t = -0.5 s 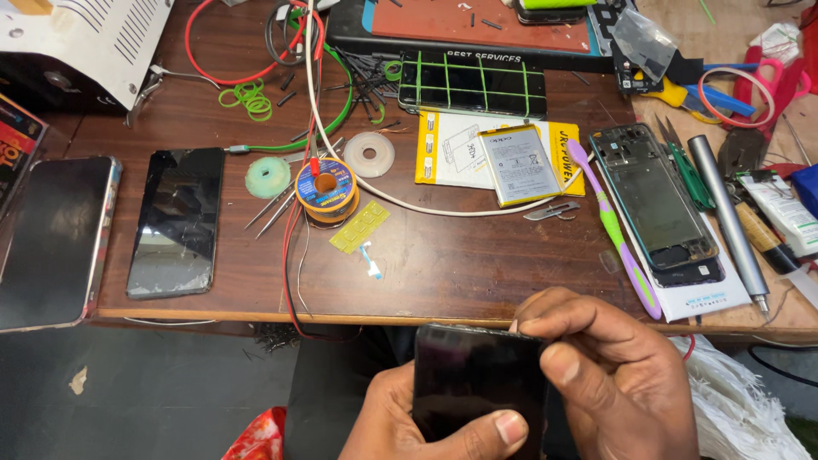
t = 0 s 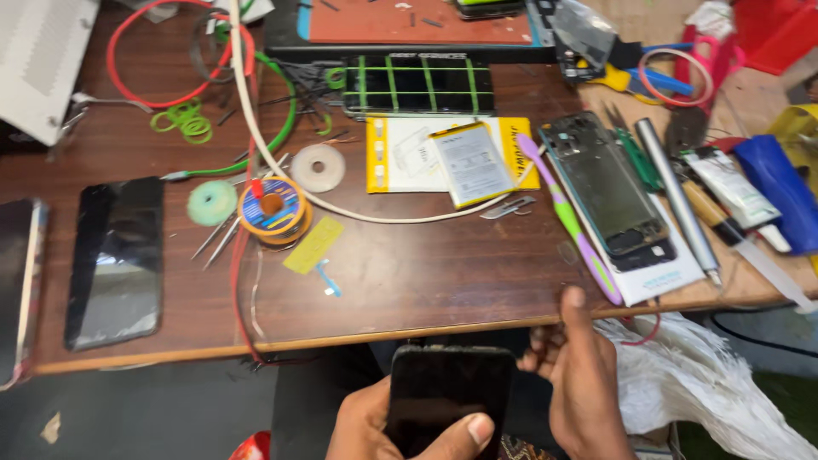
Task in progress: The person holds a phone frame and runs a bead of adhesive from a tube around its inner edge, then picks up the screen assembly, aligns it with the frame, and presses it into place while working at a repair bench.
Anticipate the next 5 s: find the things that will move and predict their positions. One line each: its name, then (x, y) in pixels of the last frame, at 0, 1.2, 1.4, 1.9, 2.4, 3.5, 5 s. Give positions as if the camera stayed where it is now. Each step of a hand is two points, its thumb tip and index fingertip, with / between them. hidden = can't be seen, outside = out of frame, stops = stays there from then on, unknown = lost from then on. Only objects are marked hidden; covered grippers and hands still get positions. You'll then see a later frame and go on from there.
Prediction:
black smartphone with dark screen and worn edges: (447, 404) (464, 417) (468, 428) (466, 444) (485, 438) (473, 438) outside
left hand: (480, 427)/(478, 383) (489, 453)/(492, 404) (494, 459)/(496, 414) (475, 456)/(487, 441) outside/(487, 437) outside/(466, 427) (452, 459)/(467, 449)
right hand: (578, 305)/(545, 332) (584, 390)/(529, 386) (548, 394)/(518, 397) (488, 410)/(548, 410) (602, 344)/(600, 401) (584, 337)/(599, 409) (488, 405)/(535, 436)

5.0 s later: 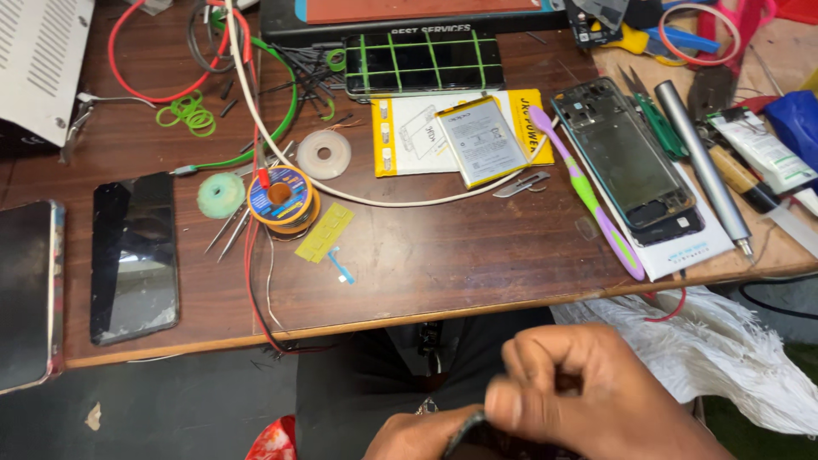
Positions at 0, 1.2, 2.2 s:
black smartphone with dark screen and worn edges: (483, 441) (527, 443) (495, 447)
left hand: (474, 436)/(489, 425) (482, 452)/(500, 440) (452, 451)/(471, 433)
right hand: (508, 382)/(558, 411) (579, 332)/(601, 394) (462, 371)/(466, 425)

